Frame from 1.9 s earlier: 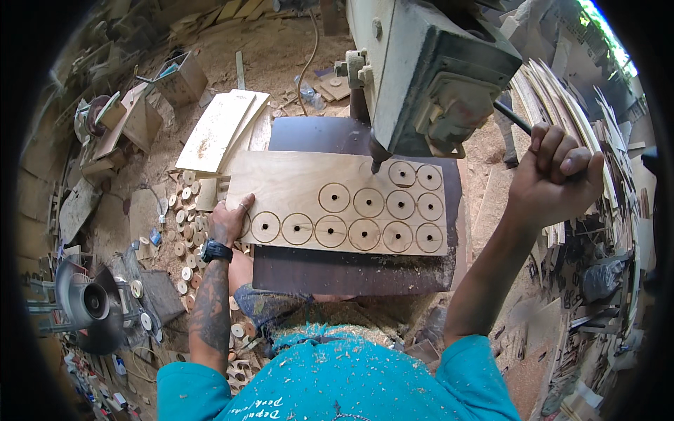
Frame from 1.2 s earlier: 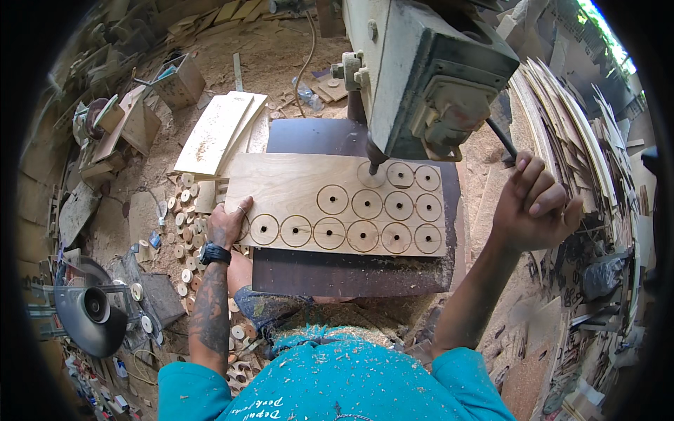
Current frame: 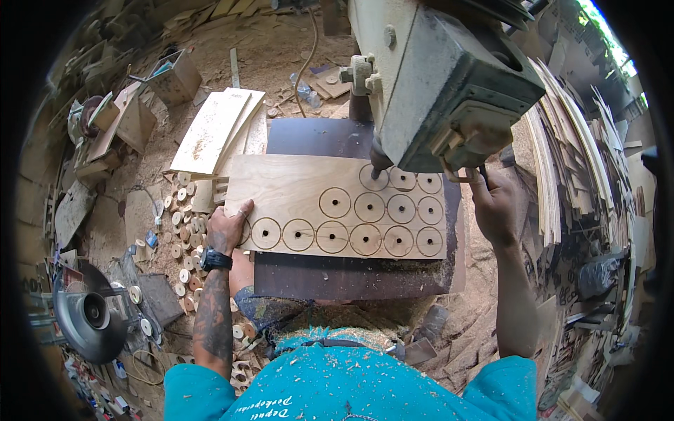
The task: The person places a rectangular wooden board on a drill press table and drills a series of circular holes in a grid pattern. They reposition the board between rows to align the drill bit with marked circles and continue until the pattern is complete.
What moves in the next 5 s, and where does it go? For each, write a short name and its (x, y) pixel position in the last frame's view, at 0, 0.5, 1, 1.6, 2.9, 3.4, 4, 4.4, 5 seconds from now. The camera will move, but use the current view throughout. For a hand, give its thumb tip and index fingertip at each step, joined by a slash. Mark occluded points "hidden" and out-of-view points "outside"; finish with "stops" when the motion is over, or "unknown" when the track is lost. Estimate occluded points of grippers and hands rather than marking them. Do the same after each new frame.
rectangular plywood board with circular cuts: (337, 205) (337, 206) (337, 204) (347, 201) (362, 204) stops
black drill press feed handle: (483, 172) (471, 181) (474, 167) outside (522, 2) (534, 85) (520, 124) (515, 137) (498, 139)
left hand: (251, 203)/(233, 212) (251, 203)/(233, 215) (251, 202)/(233, 210) (259, 203)/(240, 211) (279, 207)/(255, 214) (278, 206)/(248, 204) (279, 207)/(258, 200) stops
right hand: (469, 167)/(474, 194) (461, 166)/(463, 188) (466, 161)/(467, 181) outside outside (612, 95)/(587, 69) (610, 169)/(566, 191) (593, 188)/(548, 213) (508, 153)/(498, 179)

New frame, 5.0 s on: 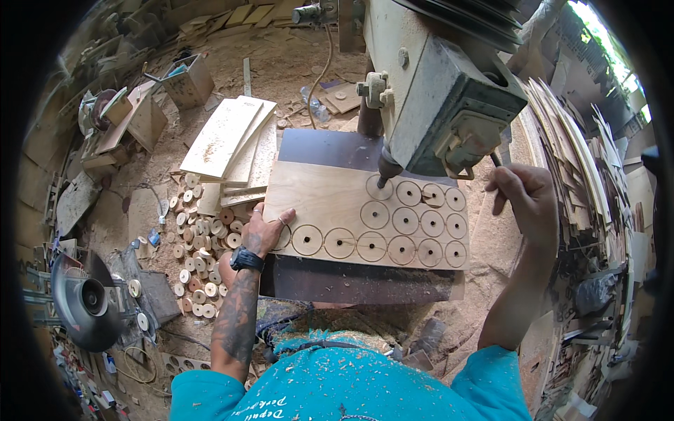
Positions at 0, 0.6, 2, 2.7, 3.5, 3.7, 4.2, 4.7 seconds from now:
rectangular plywood board with circular cuts: (370, 215) (370, 214) (372, 214) (333, 219) (293, 226) (297, 230) (373, 229) (374, 235)
black drill press feed handle: (496, 160) (485, 173) (513, 175) hidden hidden hidden hidden hidden
left hand: (292, 212)/(270, 205) (292, 212)/(270, 205) (294, 211)/(269, 204) (246, 151)/(230, 159) (271, 304)/(265, 300) (276, 305)/(251, 285) (339, 305)/(310, 272) (335, 323)/(314, 289)
right hand: (503, 172)/(495, 193) (474, 176)/(477, 202) (560, 158)/(534, 142) (512, 15)/(506, 4) (503, 9)/(499, 2) (504, 9)/(500, 4) (509, 10)/(510, 3) (509, 9)/(505, 2)

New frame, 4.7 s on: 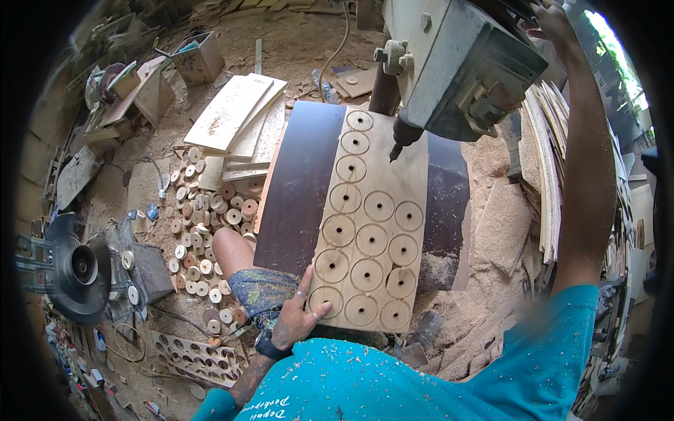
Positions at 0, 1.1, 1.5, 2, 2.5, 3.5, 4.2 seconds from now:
rectangular plywood board with circular cuts: (377, 212) (318, 202) (353, 186) stops
black drill press feed handle: hidden hidden hidden hidden (557, 41) (590, 89) (556, 135)
left hand: (329, 305)/(308, 266) (230, 224)/(229, 219) (270, 198)/(263, 192) (270, 188)/(256, 189) (270, 189)/(257, 186) (271, 198)/(259, 194) (271, 199)/(260, 194)
right hand: outside outside (540, 4)/outside (552, 9)/(551, 1) (570, 17)/(565, 8) (612, 93)/(600, 77) (610, 168)/(579, 174)

